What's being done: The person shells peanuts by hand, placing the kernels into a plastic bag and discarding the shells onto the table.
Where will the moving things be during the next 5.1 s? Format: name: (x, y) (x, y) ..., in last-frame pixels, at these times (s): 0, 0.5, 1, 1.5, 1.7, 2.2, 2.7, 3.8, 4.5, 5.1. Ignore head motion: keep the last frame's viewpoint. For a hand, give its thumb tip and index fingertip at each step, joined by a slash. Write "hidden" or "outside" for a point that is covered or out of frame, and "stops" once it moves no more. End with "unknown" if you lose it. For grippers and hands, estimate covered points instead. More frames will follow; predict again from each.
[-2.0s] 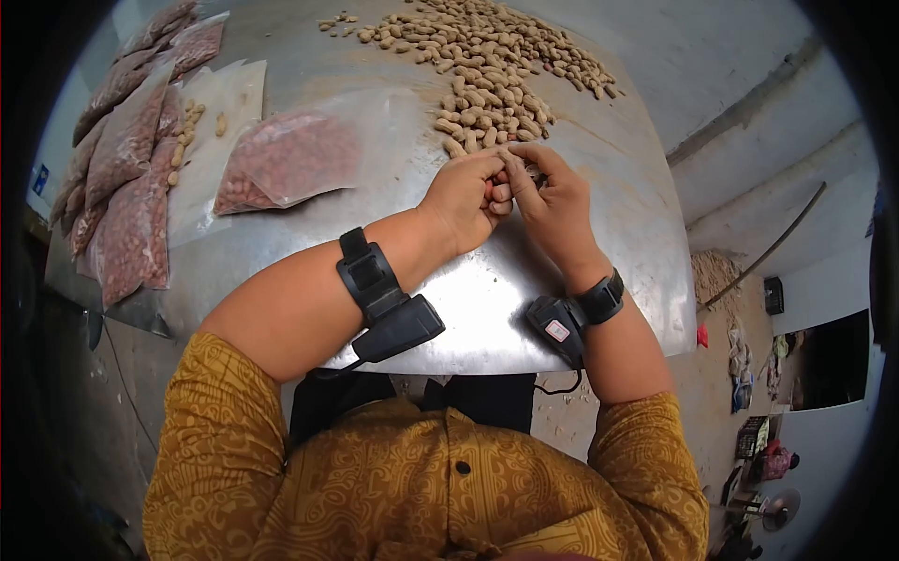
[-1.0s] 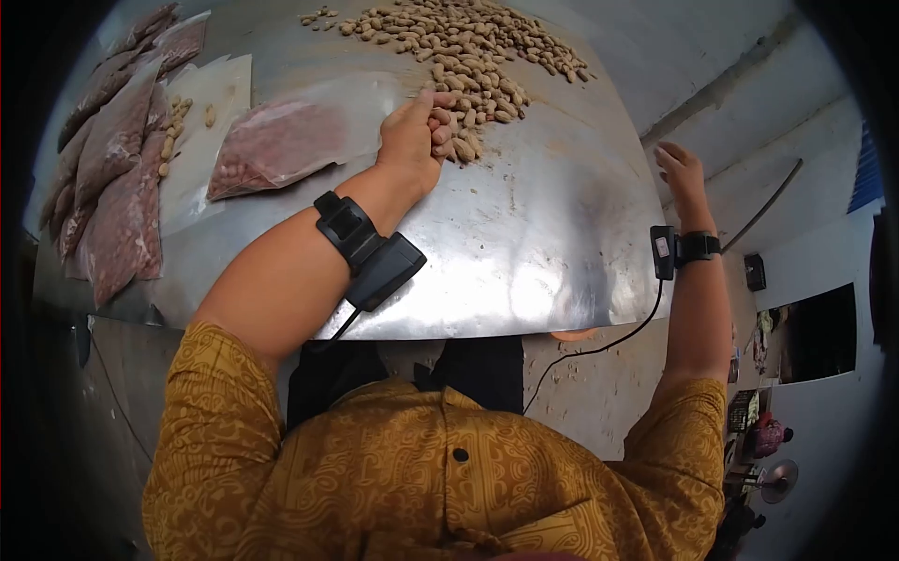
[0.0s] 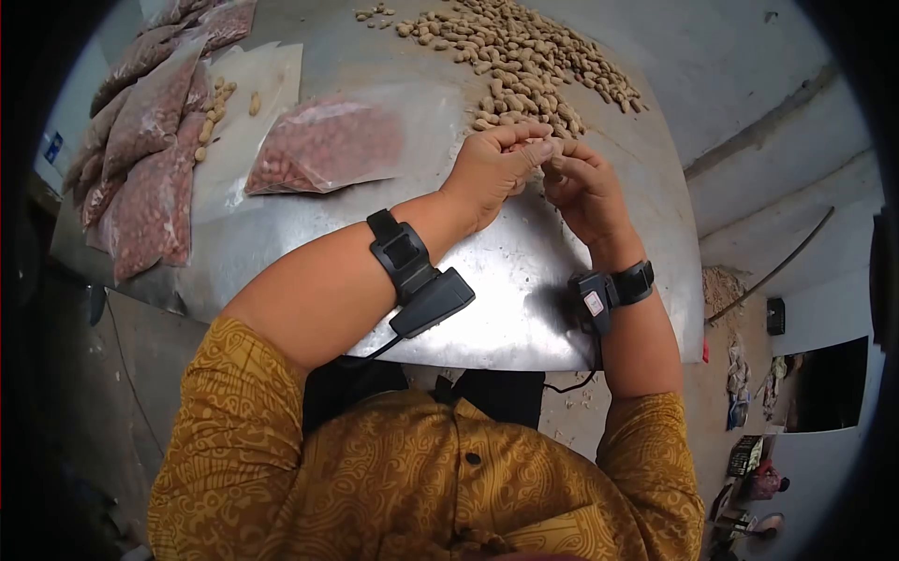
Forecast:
handful of red peanut kernels: hidden hidden (518, 153) hidden hidden hidden hidden hidden hidden (515, 188)
left hand: (546, 143)/(549, 137) (552, 154)/(551, 150) (548, 153)/(542, 153) (558, 143)/(558, 149) (559, 144)/(558, 149) (553, 151)/(552, 158) (555, 144)/(554, 152) (558, 150)/(556, 145) (540, 148)/(551, 161) (537, 150)/(537, 163)
right hand: (559, 155)/(555, 151) (551, 164)/(539, 160) (544, 166)/(537, 175) (560, 157)/(548, 160) (568, 155)/(553, 156) (556, 170)/(552, 144) (567, 161)/(568, 149) (576, 156)/(572, 148) (574, 159)/(579, 147) (570, 158)/(569, 140)

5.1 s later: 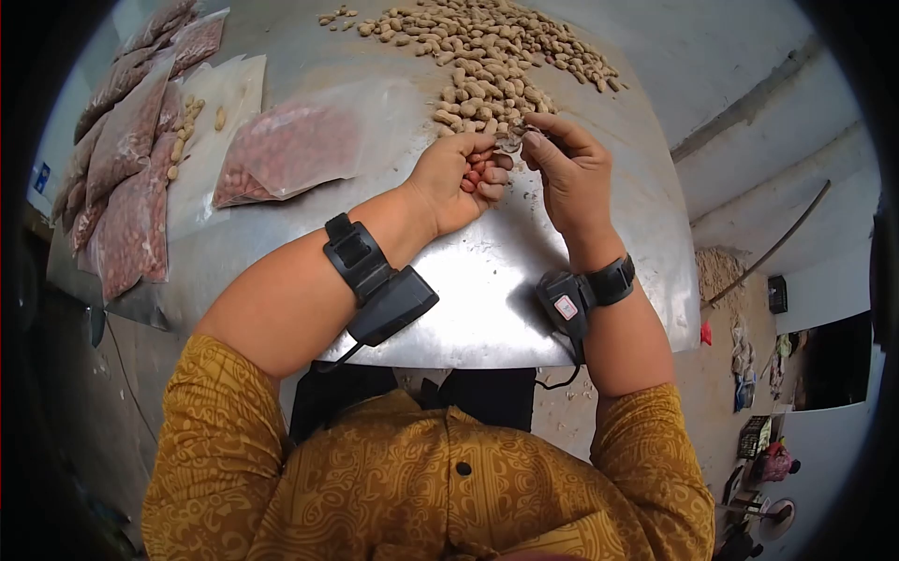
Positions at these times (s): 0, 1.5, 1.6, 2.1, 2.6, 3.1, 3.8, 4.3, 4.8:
peanut pod: hidden (520, 120) (519, 133) (520, 137) (514, 149) (514, 155) (528, 142) (503, 149) (507, 154)
left hand: (493, 134)/(493, 148) (500, 124)/(501, 112) (507, 129)/(513, 120) (525, 140)/(532, 134) (519, 155)/(518, 161) (525, 163)/(520, 174) (506, 126)/(520, 139) (490, 139)/(491, 152) (503, 159)/(487, 167)
right hand: (527, 139)/(526, 120) (524, 126)/(521, 111) (518, 136)/(517, 121) (532, 142)/(530, 137) (513, 164)/(508, 148) (519, 183)/(511, 140) (522, 151)/(525, 119) (515, 162)/(510, 126) (510, 168)/(507, 140)

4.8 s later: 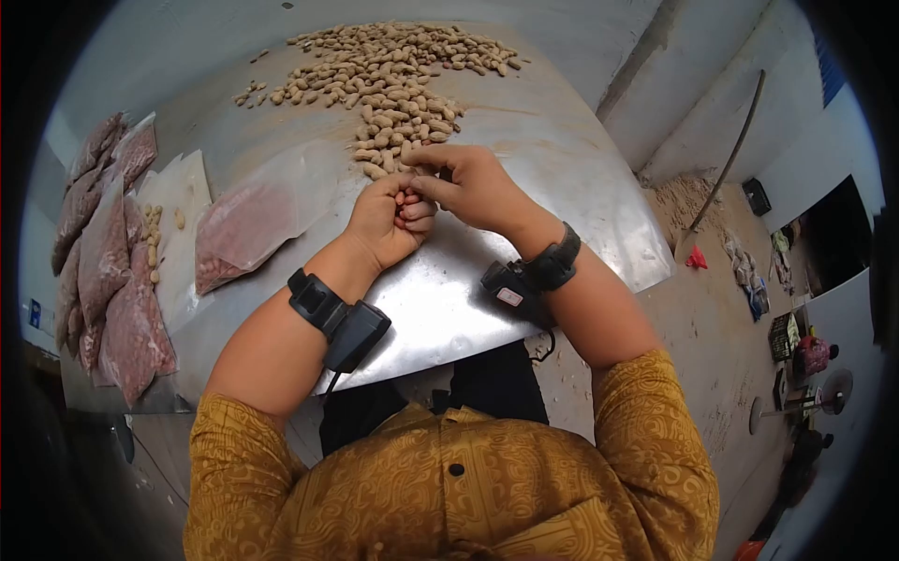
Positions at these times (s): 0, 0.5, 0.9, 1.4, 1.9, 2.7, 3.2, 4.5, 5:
handful of red peanut kernels: (403, 205) (430, 221) (431, 220) (417, 197) hidden hidden hidden hidden hidden
peanut pod: (413, 171) (471, 173) (708, 154) hidden hidden hidden hidden hidden hidden
bunch of unshelled peanuts: hidden hidden hidden hidden hidden hidden (387, 94) (366, 84) (394, 120)
left hand: (414, 175)/(401, 187) (447, 191)/(459, 194) (452, 189)/(463, 196) (428, 162)/(443, 168) (314, 177)/(306, 174) (271, 200)/(263, 187) (373, 219)/(378, 199) (417, 197)/(421, 189) (410, 187)/(414, 178)
right hand: (418, 182)/(409, 159) (474, 184)/(460, 159) (701, 155)/(704, 139) (554, 167)/(547, 145) (488, 204)/(475, 175) (434, 175)/(425, 157) (364, 157)/(357, 125) (351, 115)/(354, 98) (376, 107)/(377, 94)

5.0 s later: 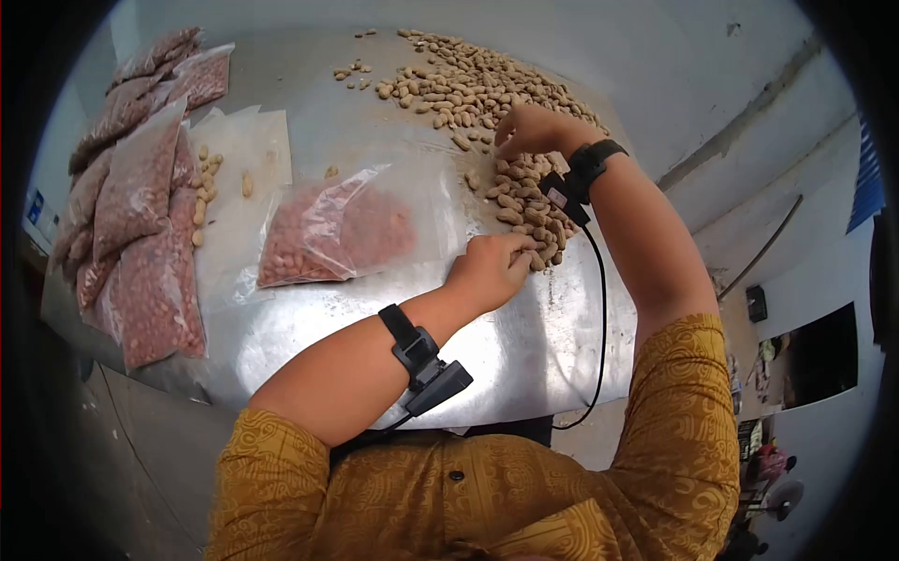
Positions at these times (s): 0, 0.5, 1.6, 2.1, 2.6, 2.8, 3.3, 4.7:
bunch of unshelled peanuts: (523, 182) (481, 143) (497, 200) (529, 211) (557, 243) (558, 245) (547, 227) (575, 237)
left hand: (527, 259)/(528, 249) (522, 269)/(528, 261) (523, 274)/(528, 265) (531, 278)/(535, 268) (513, 262)/(517, 231) (510, 263)/(515, 224) (488, 247)/(505, 203) (555, 252)/(555, 249)
right hand: (503, 157)/(502, 141) (445, 109)/(449, 98) (460, 183)/(452, 166) (526, 246)/(504, 227) (593, 251)/(590, 226) (579, 280)/(584, 256) (598, 234)/(587, 207) (552, 259)/(547, 231)

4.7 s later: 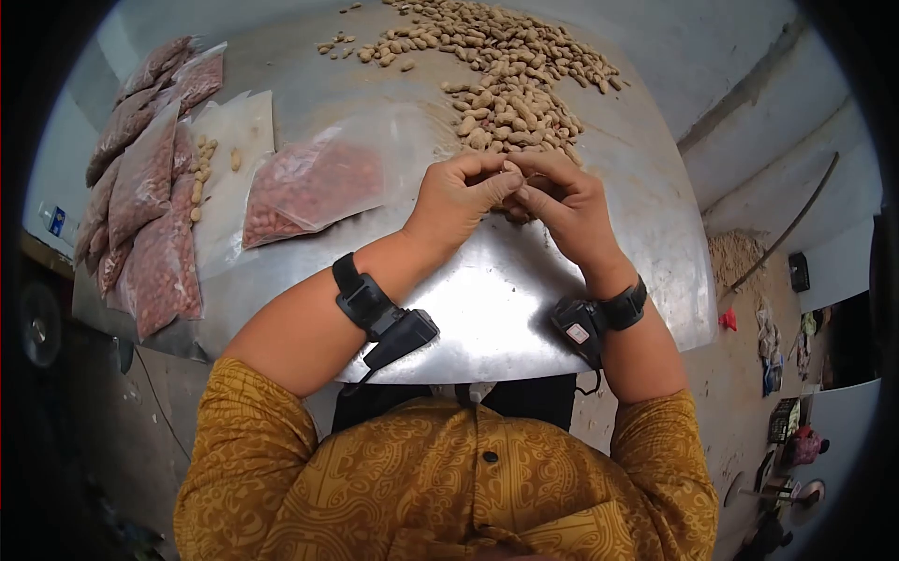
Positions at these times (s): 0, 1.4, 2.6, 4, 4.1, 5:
left hand: (519, 177)/(523, 176) (486, 172)/(505, 175) (452, 136)/(484, 154) (512, 186)/(514, 186) (513, 185)/(515, 187) (481, 160)/(502, 169)
right hand: (521, 187)/(513, 156) (517, 189)/(511, 171) (584, 179)/(583, 163) (507, 193)/(497, 165) (507, 192)/(497, 164) (508, 188)/(505, 157)

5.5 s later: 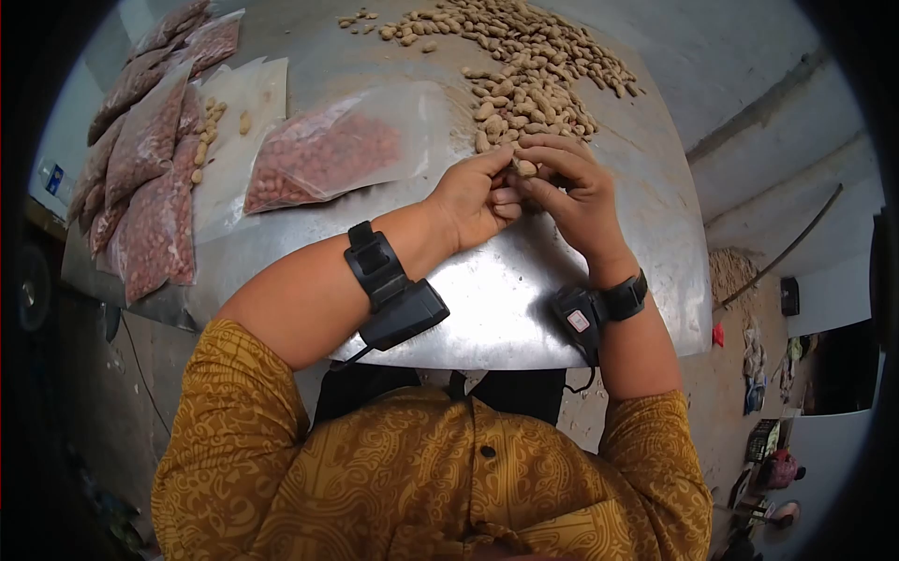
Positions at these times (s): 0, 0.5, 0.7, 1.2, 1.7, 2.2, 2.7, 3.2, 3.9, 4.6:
peanut pod: (524, 168) (699, 173) hidden hidden hidden hidden hidden hidden hidden hidden
peanut pod: hidden hidden hidden hidden (551, 148) (559, 159) (547, 165) (539, 159) (544, 154) (518, 173)
left hand: (505, 147)/(512, 163) (510, 144)/(526, 146) (510, 140)/(523, 141) (497, 133)/(513, 137) (532, 152)/(535, 140) (540, 163)/(544, 149) (559, 175)/(560, 162) (542, 160)/(549, 160) (520, 141)/(531, 154) (522, 161)/(524, 171)
right hand: (530, 179)/(526, 155) (707, 162)/(709, 150) (744, 223)/(749, 215) (604, 165)/(592, 144) (565, 151)/(562, 149) (563, 164)/(560, 149) (548, 168)/(537, 158) (543, 169)/(537, 144) (541, 169)/(547, 137) (533, 178)/(534, 157)

